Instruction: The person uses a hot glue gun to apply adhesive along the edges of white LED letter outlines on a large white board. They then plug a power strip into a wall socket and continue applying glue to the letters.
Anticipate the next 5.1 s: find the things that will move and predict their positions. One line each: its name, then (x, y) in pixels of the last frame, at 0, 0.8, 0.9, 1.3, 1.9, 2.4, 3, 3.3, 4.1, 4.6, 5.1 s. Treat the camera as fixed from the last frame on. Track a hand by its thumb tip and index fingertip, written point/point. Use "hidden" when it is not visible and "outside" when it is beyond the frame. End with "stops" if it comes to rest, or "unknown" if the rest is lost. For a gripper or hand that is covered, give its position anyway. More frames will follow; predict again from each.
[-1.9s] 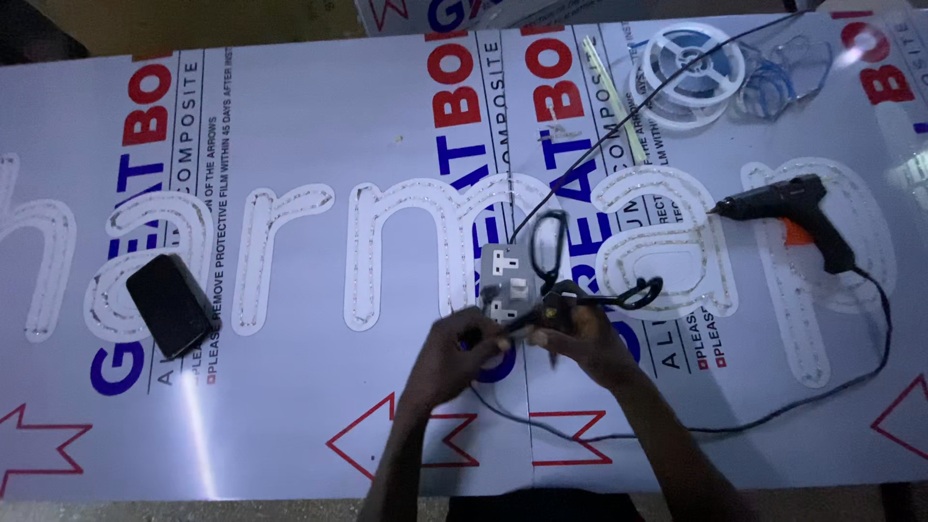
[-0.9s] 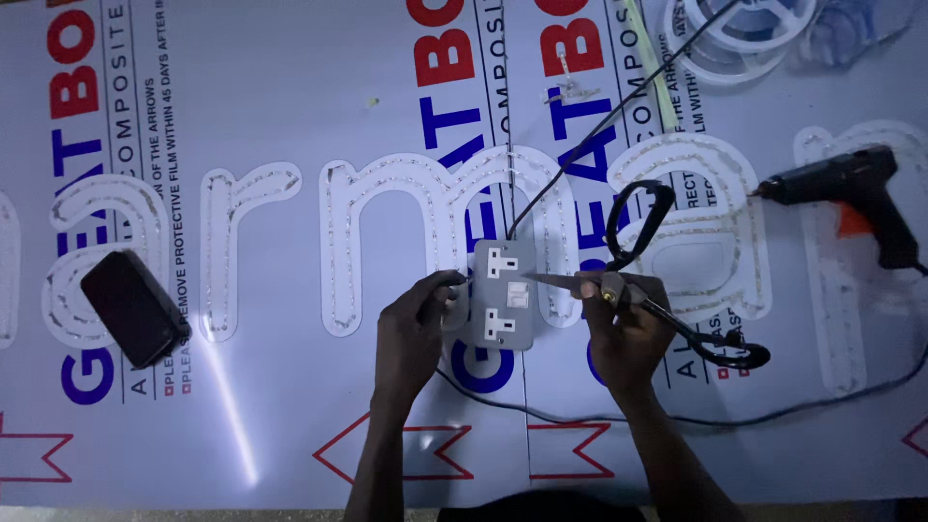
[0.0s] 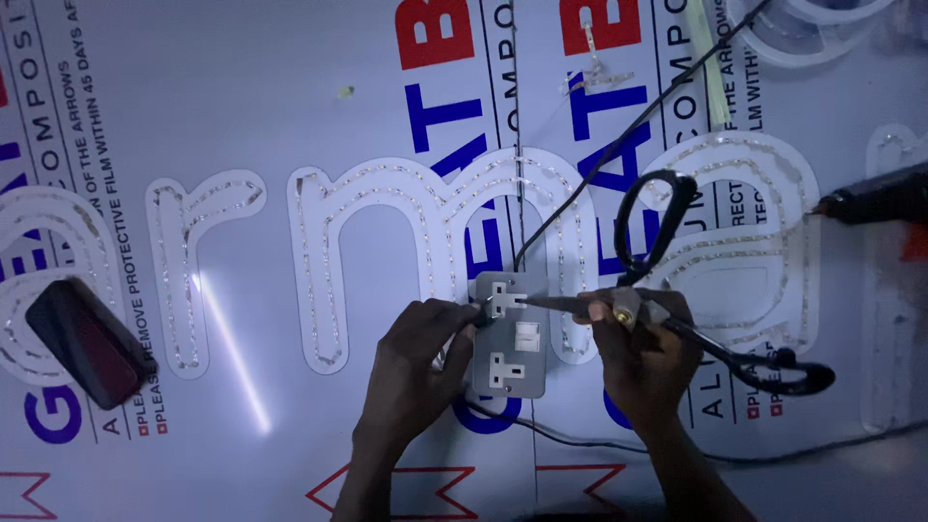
black-handled scissors: (626, 306) (633, 319) (631, 318) (633, 305) (627, 302) (622, 299) (621, 308) (620, 309) (617, 303) (603, 311) (618, 335)
black power plug: (467, 315) (468, 313) (468, 311) (469, 311) (480, 301) hidden hidden hidden (494, 307) (486, 309) (483, 312)
left hand: (470, 334)/(477, 309) (464, 334)/(476, 308) (463, 332)/(477, 306) (471, 333)/(479, 306) (478, 321)/(492, 306) (489, 337)/(502, 298) (534, 335)/(505, 303) (495, 324)/(506, 302) (515, 310)/(520, 290) (500, 317)/(509, 293) (496, 313)/(507, 297)
right hand: (597, 308)/(601, 303) (602, 317)/(599, 316) (598, 321)/(615, 321) (602, 306)/(612, 303) (610, 305)/(614, 308) (604, 299)/(606, 304) (601, 301)/(607, 307) (603, 307)/(599, 322) (591, 299)/(586, 317) (584, 317)/(580, 305) (596, 342)/(600, 310)

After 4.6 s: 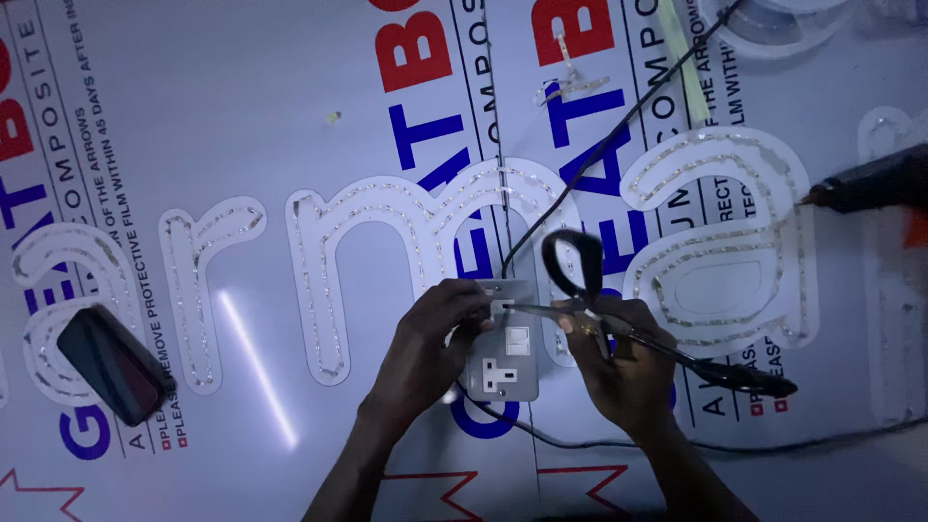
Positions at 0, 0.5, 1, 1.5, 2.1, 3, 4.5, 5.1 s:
black-handled scissors: (587, 315) (600, 336) (641, 333) (735, 404) (784, 369) outside outside outside
black hot glue gun with orange trigger: (884, 183) (884, 183) (884, 183) (884, 183) (884, 183) (884, 183) outside outside
left hand: (487, 324)/(494, 301) (483, 321)/(492, 305) (492, 325)/(492, 305) (491, 322)/(492, 303) (517, 349)/(464, 282) (556, 348)/(551, 330) (310, 502)/(281, 500) (331, 483)/(321, 482)
right hand: (568, 321)/(565, 310) (580, 346)/(584, 313) (599, 321)/(606, 311) (677, 355)/(706, 376) (733, 338)/(744, 328) (926, 6)/outside outside outside

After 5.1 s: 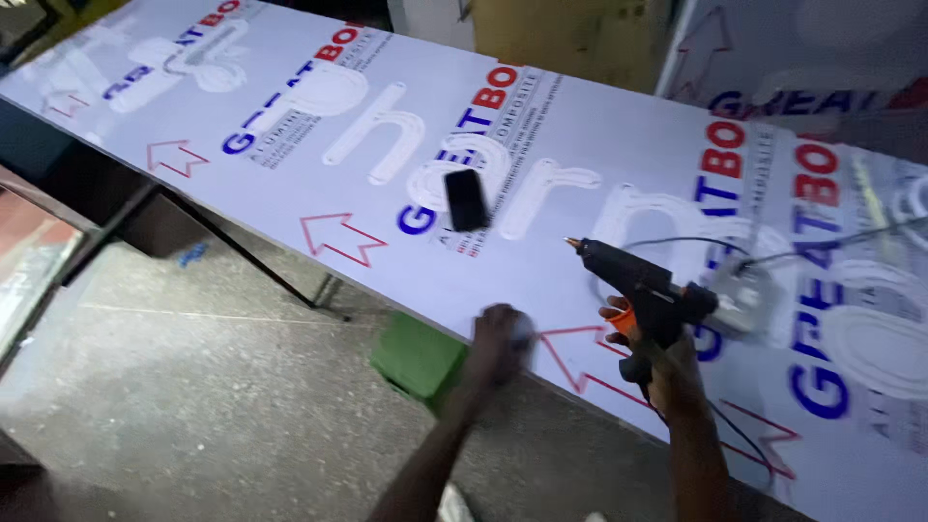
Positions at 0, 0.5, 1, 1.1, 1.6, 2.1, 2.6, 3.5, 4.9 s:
black hot glue gun with orange trigger: (648, 291) (486, 224) (485, 157) (492, 157) (514, 205) (584, 173) (628, 164) (505, 146) (481, 118)
black smartphone: (465, 200) (465, 200) (465, 200) (465, 200) (469, 200) (508, 172) (585, 127) (564, 120) (564, 120)
left hand: (533, 342)/(524, 338) (434, 274)/(430, 256) (367, 227)/(366, 225) (369, 225)/(371, 222) (456, 211)/(481, 184) (500, 188)/(518, 161) (581, 139)/(589, 100) (421, 134)/(423, 128) (447, 150)/(449, 124)
right hand: (618, 319)/(625, 301) (459, 248)/(475, 226) (456, 170)/(468, 164) (463, 173)/(471, 169) (488, 209)/(515, 201) (561, 182)/(574, 180) (603, 171)/(605, 167) (498, 148)/(500, 164) (472, 125)/(473, 142)

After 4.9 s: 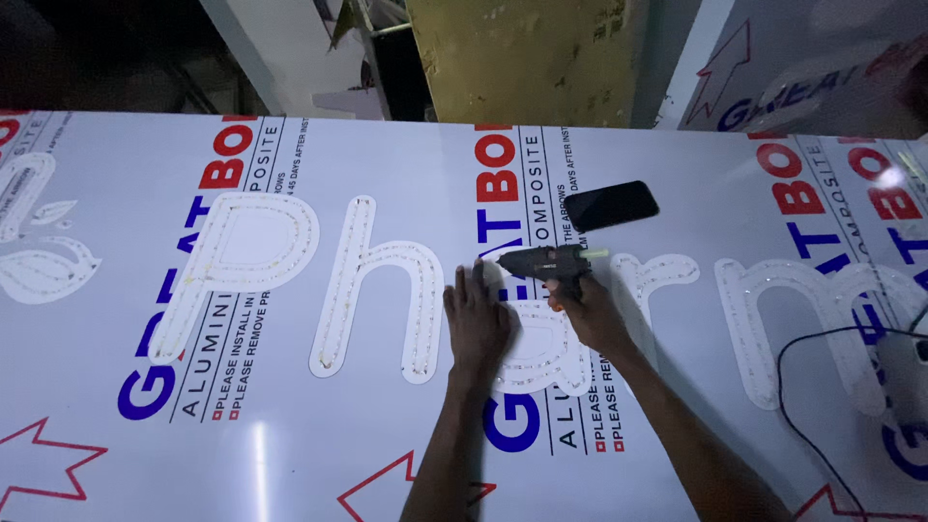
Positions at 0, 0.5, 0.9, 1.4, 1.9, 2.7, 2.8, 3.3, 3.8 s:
black hot glue gun with orange trigger: (548, 264) (539, 265) (532, 265) (532, 266) (600, 258) (605, 269) (605, 266) (603, 274) (629, 288)
left hand: (499, 308)/(483, 270) (489, 303)/(463, 265) (485, 302)/(481, 296) (481, 300)/(481, 295) (486, 303)/(483, 293) (485, 303)/(486, 292) (485, 304)/(486, 292) (485, 303)/(486, 293) (520, 304)/(522, 290)
right hand: (547, 283)/(551, 302) (544, 288)/(545, 304) (535, 282)/(546, 304) (532, 284)/(546, 298) (589, 277)/(593, 273) (601, 288)/(607, 295) (602, 288)/(606, 296) (604, 296)/(612, 301) (627, 308)/(629, 313)

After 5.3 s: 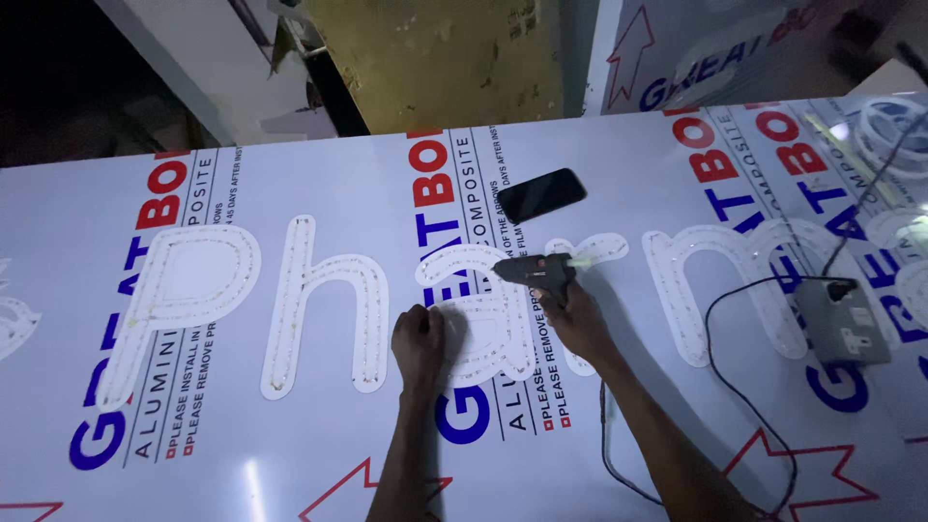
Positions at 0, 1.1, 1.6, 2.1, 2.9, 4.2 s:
black hot glue gun with orange trigger: (539, 273) (553, 275) (546, 278) (547, 271) (553, 276) (558, 313)
left hand: (436, 309)/(432, 325) (431, 300)/(435, 315) (434, 299)/(435, 315) (435, 301)/(434, 315) (437, 300)/(436, 315) (427, 360)/(430, 353)
right hand: (538, 293)/(548, 299) (550, 292)/(557, 307) (543, 294)/(558, 306) (544, 289)/(556, 295) (547, 293)/(556, 304) (559, 337)/(569, 341)

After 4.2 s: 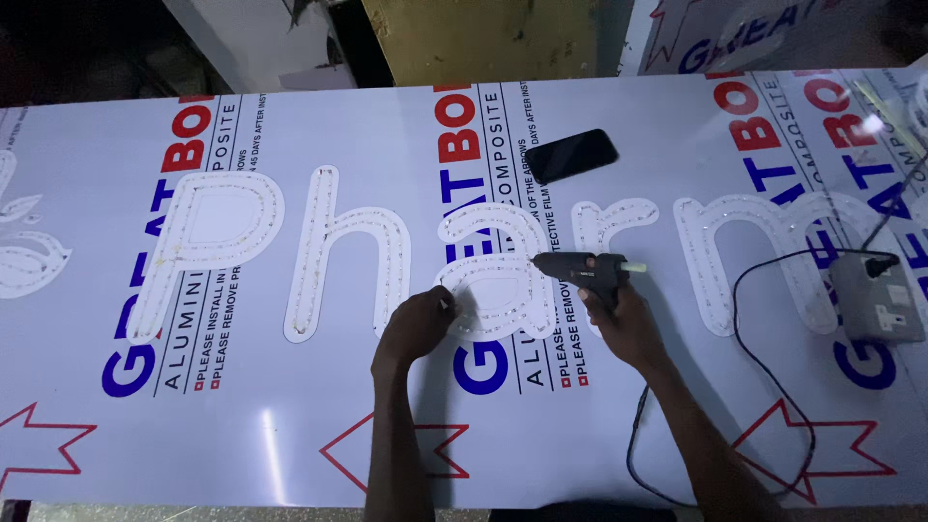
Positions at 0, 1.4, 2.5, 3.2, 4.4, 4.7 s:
black hot glue gun with orange trigger: (584, 271) (607, 280) (582, 279) (605, 287) (553, 268) (504, 268)
left hand: (449, 312)/(451, 307) (453, 314)/(452, 308) (454, 308)/(453, 302) (458, 310)/(456, 302) (423, 310)/(422, 293) (421, 312)/(421, 295)
right hand: (585, 295)/(594, 300) (600, 307)/(597, 294) (581, 303)/(592, 310) (605, 312)/(609, 325) (554, 293)/(556, 294) (505, 294)/(510, 306)

